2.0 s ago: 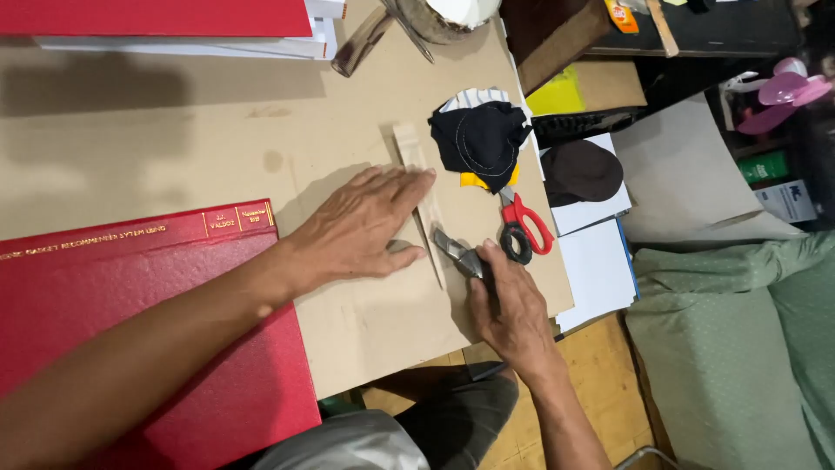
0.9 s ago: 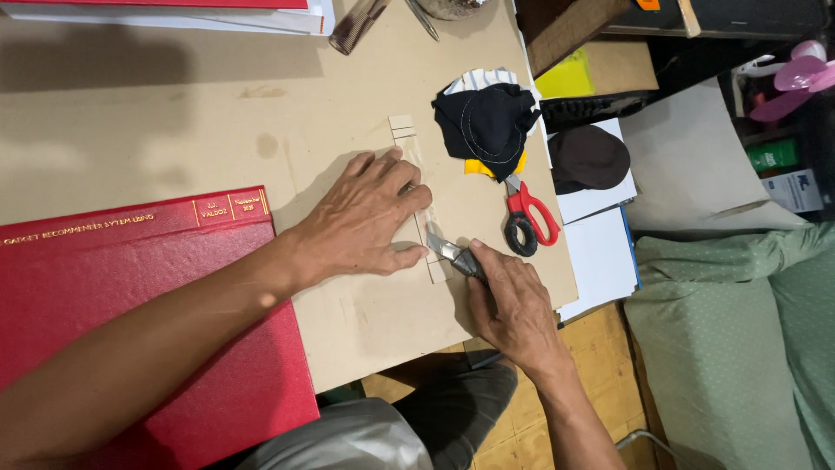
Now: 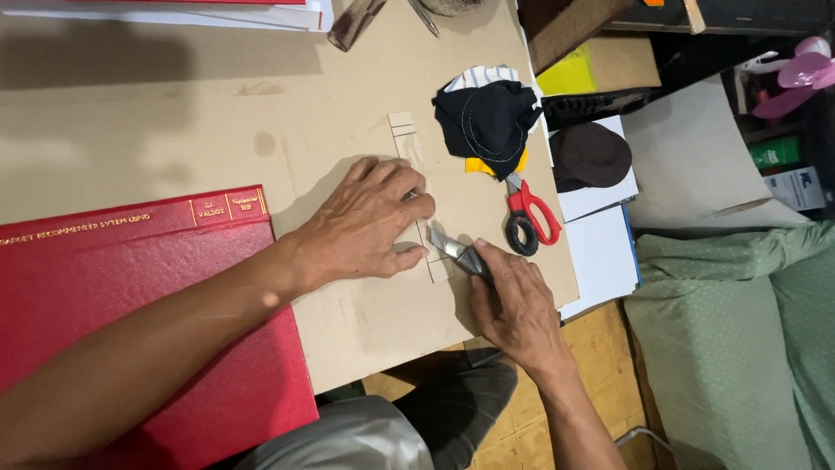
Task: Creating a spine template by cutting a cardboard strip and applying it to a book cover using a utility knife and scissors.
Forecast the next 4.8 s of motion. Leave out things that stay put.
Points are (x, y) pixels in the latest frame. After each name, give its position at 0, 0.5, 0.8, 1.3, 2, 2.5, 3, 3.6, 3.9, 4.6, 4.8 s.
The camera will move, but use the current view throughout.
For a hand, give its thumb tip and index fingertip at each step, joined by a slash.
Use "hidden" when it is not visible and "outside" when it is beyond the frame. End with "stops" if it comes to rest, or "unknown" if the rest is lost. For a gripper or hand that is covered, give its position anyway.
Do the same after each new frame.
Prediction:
utility knife: (466, 257) (464, 258) (464, 259) (466, 254) (466, 255) (472, 251) (496, 303) (424, 397) (401, 445) outside outside
tiny red patch: hidden hidden hidden hidden hidden hidden (430, 197) (383, 362) (356, 405) (340, 454) (345, 457)
left hand: (418, 250)/(422, 220) (420, 251)/(423, 230) (418, 251)/(424, 230) (422, 252)/(427, 226) (419, 245)/(423, 227) (421, 235)/(426, 227) (440, 181)/(427, 189) (389, 376)/(384, 362) (354, 416)/(346, 403) (342, 454)/(325, 451) (347, 455)/(327, 452)
right hand: (473, 280)/(475, 237) (470, 279)/(469, 236) (471, 279)/(469, 236) (473, 282)/(476, 233) (473, 277)/(472, 233) (478, 275)/(480, 228) (508, 311)/(520, 263) (434, 391)/(451, 323) (405, 446)/(423, 366) outside/(403, 398) outside/(403, 400)

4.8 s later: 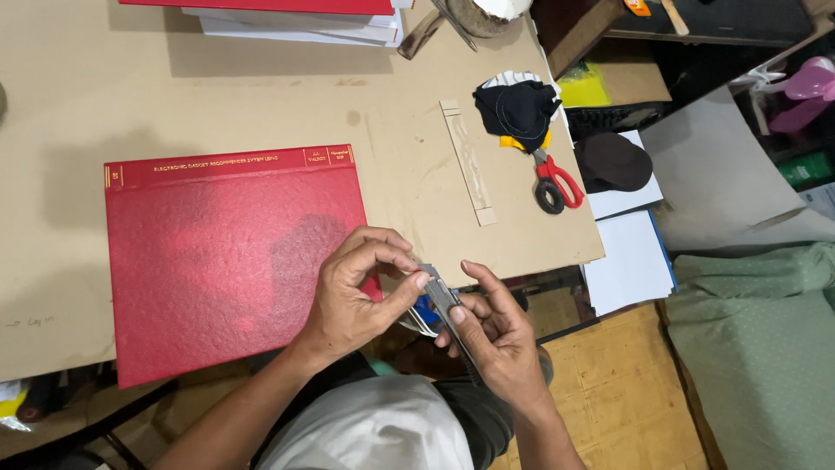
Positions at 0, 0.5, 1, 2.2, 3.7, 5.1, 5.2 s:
utility knife: (450, 316) (451, 310) (438, 295) (426, 285) (424, 278) (310, 174) (310, 174)
tiny red patch: (424, 275) (424, 281) (402, 272) (383, 270) (392, 273) (276, 181) (276, 181)
left hand: (425, 278)/(413, 268) (418, 282)/(410, 273) (398, 276)/(393, 266) (373, 273)/(369, 255) (375, 266)/(379, 269) (269, 226)/(273, 224) (269, 231)/(277, 223)
right hand: (455, 313)/(461, 264) (455, 312)/(463, 264) (443, 298)/(447, 251) (426, 290)/(430, 244) (404, 280)/(404, 239) (282, 178)/(294, 128) (283, 176)/(294, 128)

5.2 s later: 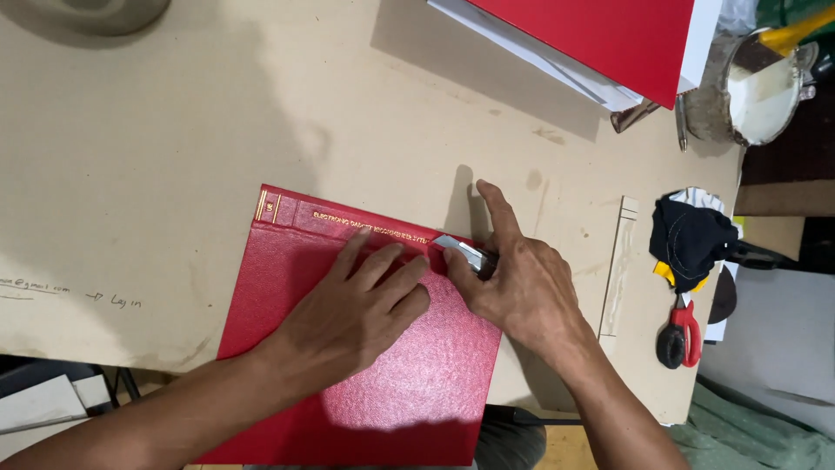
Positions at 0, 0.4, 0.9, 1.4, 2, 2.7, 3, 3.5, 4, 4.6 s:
utility knife: (478, 258) (472, 257) (471, 255) (470, 254) (468, 253) (469, 254) (472, 250) (517, 232) (534, 247) (534, 247)
left hand: (402, 300)/(413, 295) (401, 306)/(416, 291) (405, 304)/(418, 283) (404, 302)/(416, 289) (399, 301)/(409, 289) (403, 301)/(415, 279) (411, 306)/(415, 286) (411, 301)/(411, 293) (409, 316)/(420, 279) (407, 312)/(407, 294)
right hand: (450, 252)/(479, 185) (444, 248)/(472, 182) (445, 250)/(472, 183) (442, 251)/(469, 186) (444, 251)/(468, 186) (442, 249)/(467, 188) (444, 247)/(472, 190) (499, 230)/(536, 186) (426, 254)/(439, 201) (439, 243)/(453, 202)

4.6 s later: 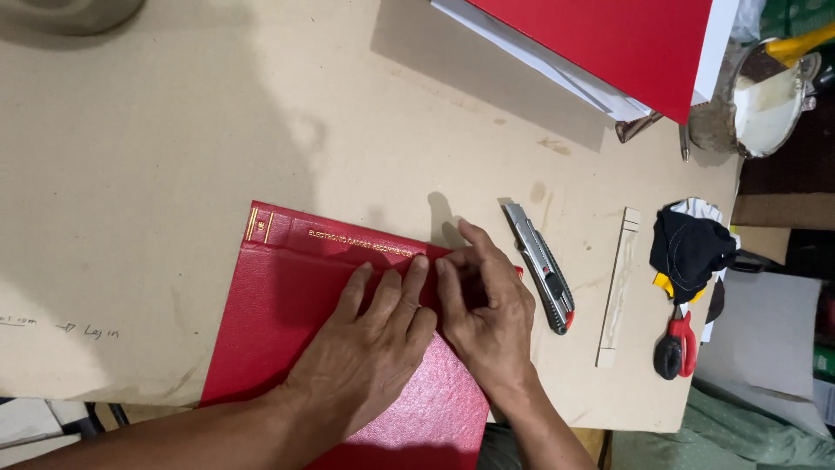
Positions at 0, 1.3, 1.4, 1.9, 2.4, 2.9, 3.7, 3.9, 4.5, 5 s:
left hand: (410, 336)/(411, 316) (406, 332)/(415, 308) (407, 331)/(412, 311) (425, 326)/(418, 295) (405, 297)/(385, 300) (364, 290)/(384, 299) (393, 297)/(393, 303) (402, 308)/(403, 307) (386, 291)/(383, 300) (418, 301)/(415, 259)
right hand: (445, 265)/(461, 224) (452, 263)/(459, 221) (449, 264)/(459, 221) (434, 263)/(450, 210) (434, 263)/(447, 205) (436, 263)/(448, 207) (452, 262)/(457, 210) (459, 260)/(466, 210) (464, 279)/(488, 238) (465, 276)/(483, 245)

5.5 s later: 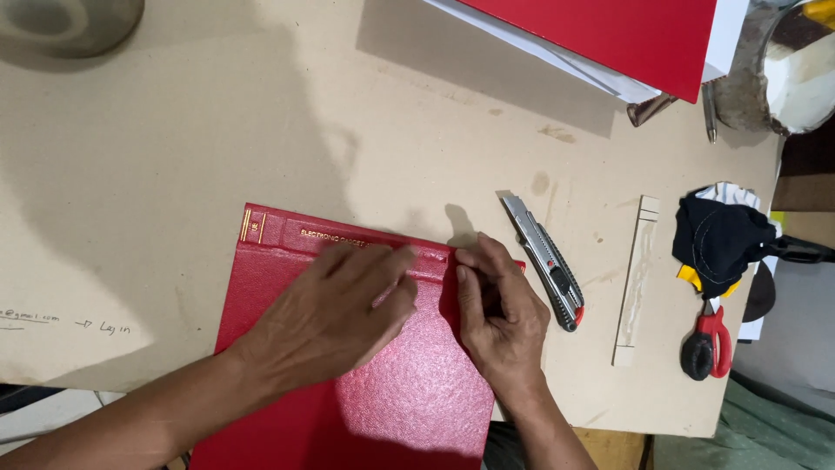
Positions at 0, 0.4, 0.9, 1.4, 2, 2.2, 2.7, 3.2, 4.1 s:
left hand: (397, 294)/(402, 286) (406, 295)/(400, 297) (400, 305)/(406, 296) (408, 312)/(396, 301) (395, 321)/(405, 296) (397, 320)/(402, 297) (398, 321)/(400, 297) (395, 319)/(405, 291) (405, 323)/(420, 282)
right hand: (462, 272)/(482, 237) (465, 271)/(479, 238) (463, 271)/(479, 237) (440, 265)/(479, 227) (463, 266)/(498, 228) (436, 267)/(479, 228) (444, 263)/(492, 224) (443, 262)/(482, 230) (443, 263)/(475, 232)

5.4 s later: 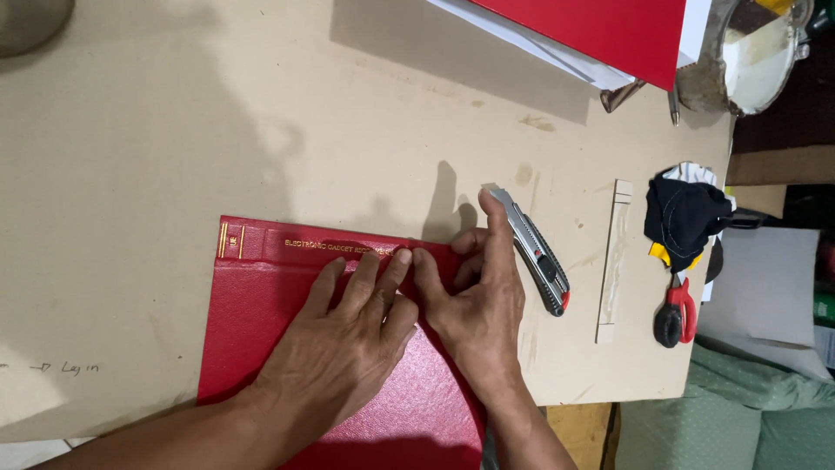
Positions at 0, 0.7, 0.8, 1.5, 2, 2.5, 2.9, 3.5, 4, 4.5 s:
red book cover with gold lettering: (344, 350) (344, 350) (344, 350) (344, 350) (344, 350) (344, 350) (344, 350) (382, 388) (391, 393) (401, 392)
left hand: (391, 326)/(395, 301) (410, 328)/(386, 309) (408, 327)/(393, 309) (411, 330)/(397, 303) (408, 333)/(397, 304) (398, 336)/(382, 318) (402, 330)/(393, 304) (413, 351)/(366, 302) (415, 349)/(401, 327) (411, 343)/(396, 330)
right hand: (417, 256)/(483, 195) (435, 258)/(479, 191) (438, 257)/(475, 198) (453, 279)/(474, 236) (449, 283)/(437, 253) (449, 281)/(468, 243) (450, 293)/(440, 253) (537, 307)/(551, 283) (440, 342)/(432, 300) (483, 346)/(479, 315)

